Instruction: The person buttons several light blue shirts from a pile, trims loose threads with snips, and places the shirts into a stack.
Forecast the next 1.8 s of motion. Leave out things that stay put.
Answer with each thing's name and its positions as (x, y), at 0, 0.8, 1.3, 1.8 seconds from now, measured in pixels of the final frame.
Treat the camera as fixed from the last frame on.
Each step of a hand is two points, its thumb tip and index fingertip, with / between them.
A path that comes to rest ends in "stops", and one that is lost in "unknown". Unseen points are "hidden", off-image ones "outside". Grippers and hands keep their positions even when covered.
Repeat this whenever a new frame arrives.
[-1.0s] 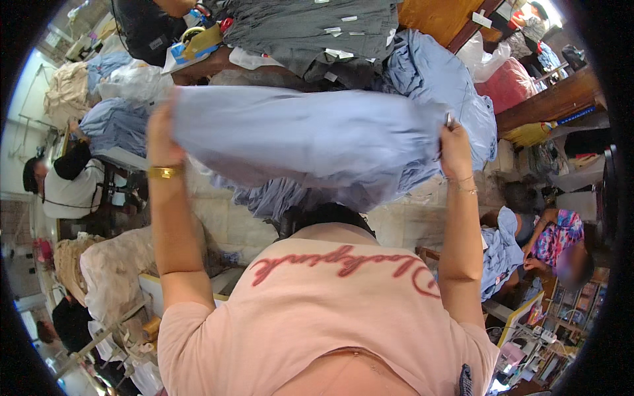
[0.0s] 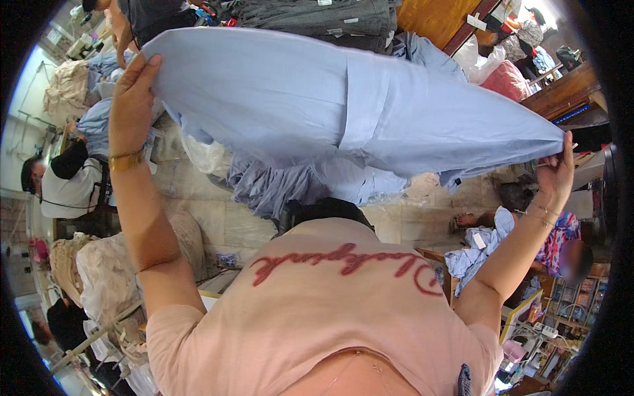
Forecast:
light blue buttoned garment: (352, 104) (320, 53) (315, 146) (312, 146)
small thread snips: (573, 148) (459, 182) (415, 194) (371, 178)
left hand: (152, 60)/(158, 50) (142, 50)/(142, 41) (220, 188)/(219, 186) (304, 154)/(312, 147)
right hand: (566, 134)/(562, 139) (504, 87)/(502, 84) (413, 195)/(415, 191) (372, 187)/(375, 177)

